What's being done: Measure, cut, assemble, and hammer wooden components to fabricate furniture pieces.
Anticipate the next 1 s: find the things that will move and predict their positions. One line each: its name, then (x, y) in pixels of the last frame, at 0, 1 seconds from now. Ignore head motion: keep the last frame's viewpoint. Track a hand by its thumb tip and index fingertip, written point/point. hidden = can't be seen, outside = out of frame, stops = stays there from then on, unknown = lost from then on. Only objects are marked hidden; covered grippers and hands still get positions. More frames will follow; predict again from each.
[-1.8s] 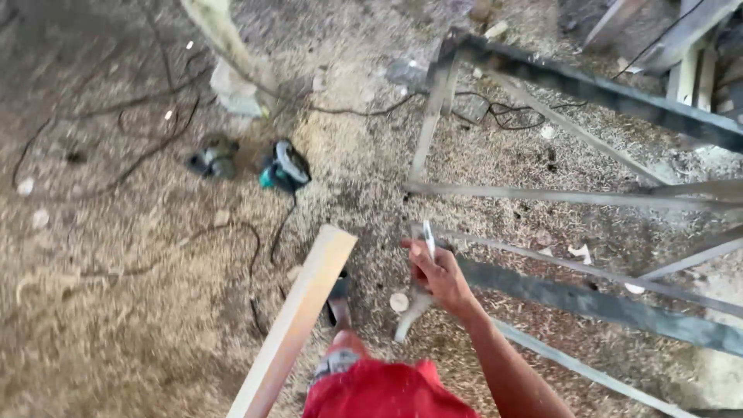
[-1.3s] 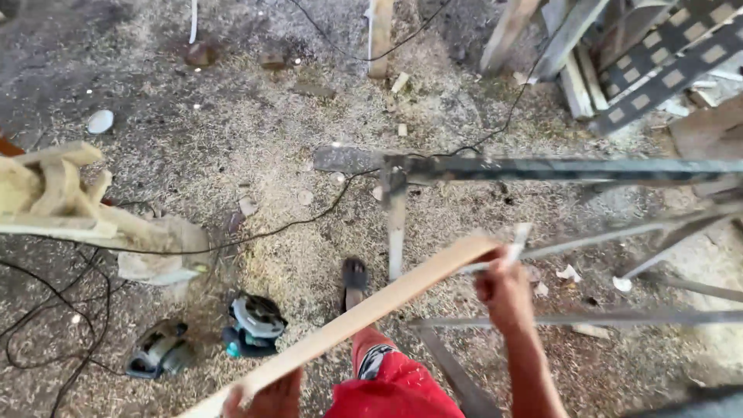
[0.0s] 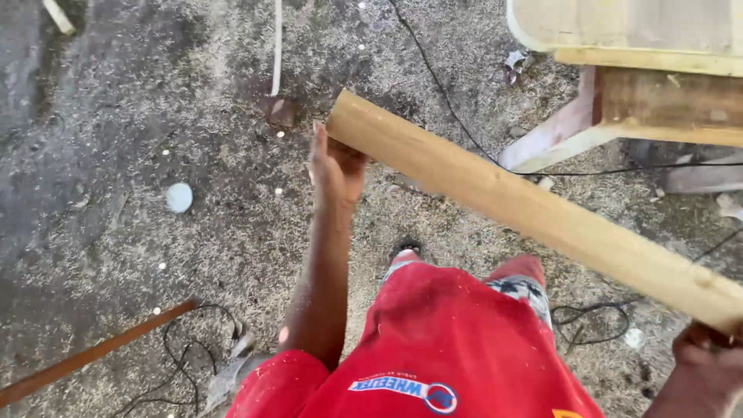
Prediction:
light wooden plank: (540, 215) (691, 16)
left hand: (303, 133)/(336, 121) (530, 20)/(525, 7)
right hand: (738, 314)/(713, 304) outside

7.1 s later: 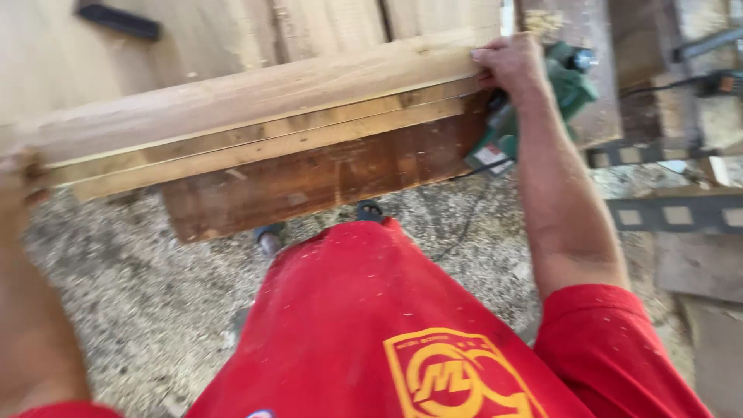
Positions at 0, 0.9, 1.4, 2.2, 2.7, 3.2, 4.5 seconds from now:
light wooden plank: (255, 101) (250, 251) stops
white marker pen: (507, 23) (576, 162) (554, 140) (615, 83) (548, 1) outside (497, 78)
green electric planer: (543, 102) (543, 102) (553, 122) (594, 66) (597, 60) stops
large rounded wooden tabletop panel: (255, 35) (255, 35) (255, 35) (255, 35) (255, 35) outside (155, 184)
left hand: (15, 147)/(22, 154) (130, 280)/(139, 281) unknown
right hand: (475, 54)/(478, 55) (629, 153)/(616, 150) (524, 145)/(551, 135) (602, 85)/(577, 89) (462, 34)/(457, 43) outside (479, 83)/(479, 96)

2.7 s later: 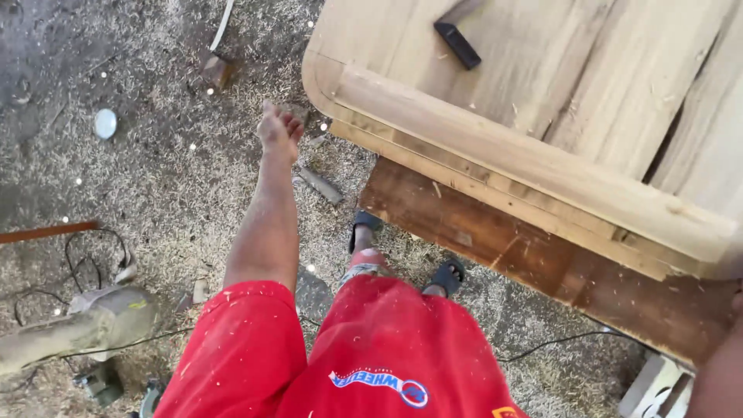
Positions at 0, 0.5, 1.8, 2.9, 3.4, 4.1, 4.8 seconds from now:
white marker pen: outside outside (719, 279) (720, 375) outside (336, 376) hidden
large rounded wooden tabletop panel: (569, 75) (502, 8) (423, 163) (458, 171) (438, 174) (381, 157) (423, 116)
left hand: (262, 103)/(280, 108) (312, 34)/(323, 57) (280, 93)/(288, 105) (262, 133)/(272, 141) (251, 139)/(276, 144) (261, 140)/(275, 160) (262, 137)/(276, 157)
right hand: (697, 214)/(684, 217) outside (697, 270)/(681, 279) (710, 356)/(697, 350) outside (324, 368)/(330, 366) outside/(344, 416)

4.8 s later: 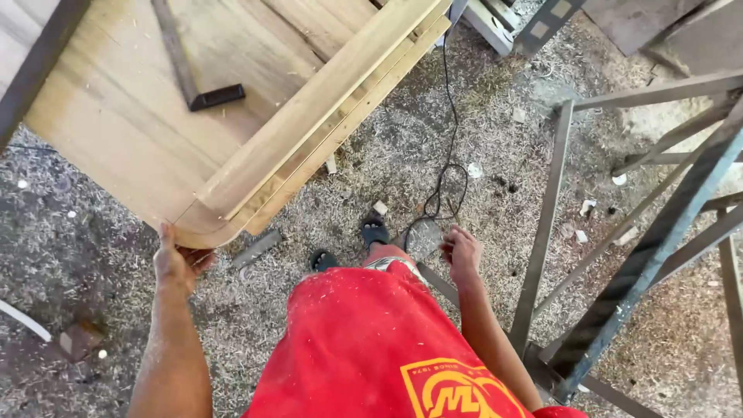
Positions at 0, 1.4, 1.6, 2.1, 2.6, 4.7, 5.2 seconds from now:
white marker pen: hidden (279, 187) (188, 179) (110, 107) (112, 65) stops
large rounded wooden tabletop panel: (197, 75) (91, 79) stops
left hand: (161, 223)/(192, 230) (283, 182)/(301, 181) (187, 178)/(191, 175) (115, 124)/(104, 108) (118, 125)/(70, 97) unknown
right hand: (451, 236)/(449, 226) (337, 192)/(326, 177) (370, 179)/(367, 174) (369, 154)/(367, 156) (320, 174)/(322, 171) outside outside

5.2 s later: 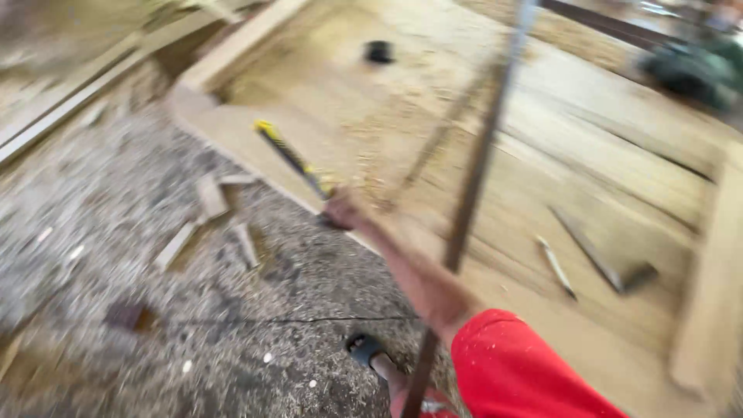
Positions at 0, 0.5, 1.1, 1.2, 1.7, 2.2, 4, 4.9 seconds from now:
yellow and black claw hammer: (300, 170) outside outside outside outside outside outside outside
right hand: (363, 206)/(368, 201) outside outside outside outside outside outside outside

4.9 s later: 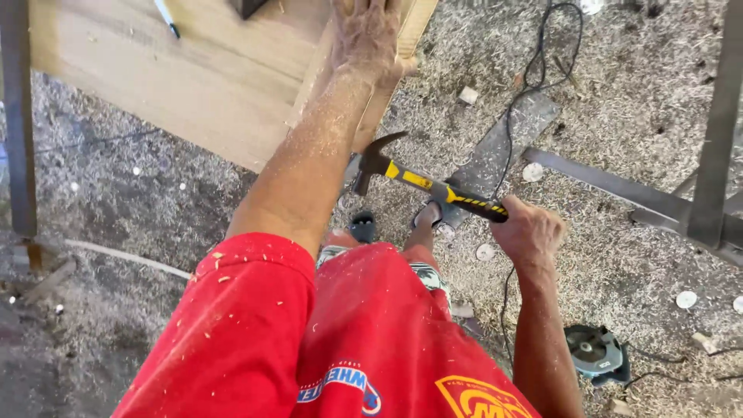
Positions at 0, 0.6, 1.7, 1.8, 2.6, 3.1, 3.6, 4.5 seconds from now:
yellow and black claw hammer: (432, 187) (491, 170) outside outside (519, 24) (510, 36) outside outside
left hand: (418, 68)/outside (416, 66)/outside (416, 71)/outside (419, 67)/outside (407, 66)/outside (413, 57)/outside stops
right hand: (494, 209)/(508, 218) (555, 164)/(571, 163) outside outside (597, 39)/(607, 46) (608, 41)/(612, 35) outside outside

